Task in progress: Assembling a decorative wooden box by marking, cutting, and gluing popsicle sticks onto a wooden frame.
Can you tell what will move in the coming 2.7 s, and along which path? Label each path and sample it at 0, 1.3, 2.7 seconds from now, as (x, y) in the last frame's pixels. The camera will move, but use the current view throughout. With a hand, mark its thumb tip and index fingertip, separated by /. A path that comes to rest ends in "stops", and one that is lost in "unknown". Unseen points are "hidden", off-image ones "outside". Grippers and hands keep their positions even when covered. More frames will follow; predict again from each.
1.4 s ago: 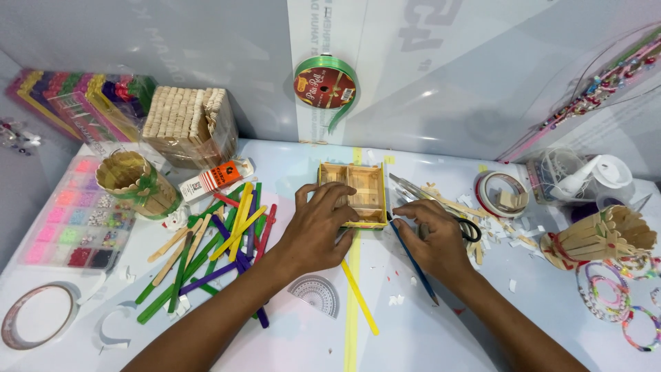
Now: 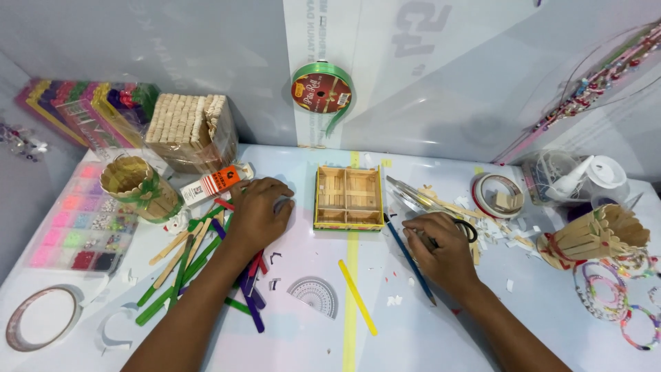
yellow popsicle stick: (382, 194) (382, 192) (382, 280)
yellow popsicle stick: (316, 193) (313, 193) (286, 195)
left hand: (288, 200)/(291, 195) (313, 182)/(305, 187) (291, 189)/(286, 185)
right hand: (409, 229)/(400, 225) (388, 188)/(395, 193) (381, 256)/(380, 257)

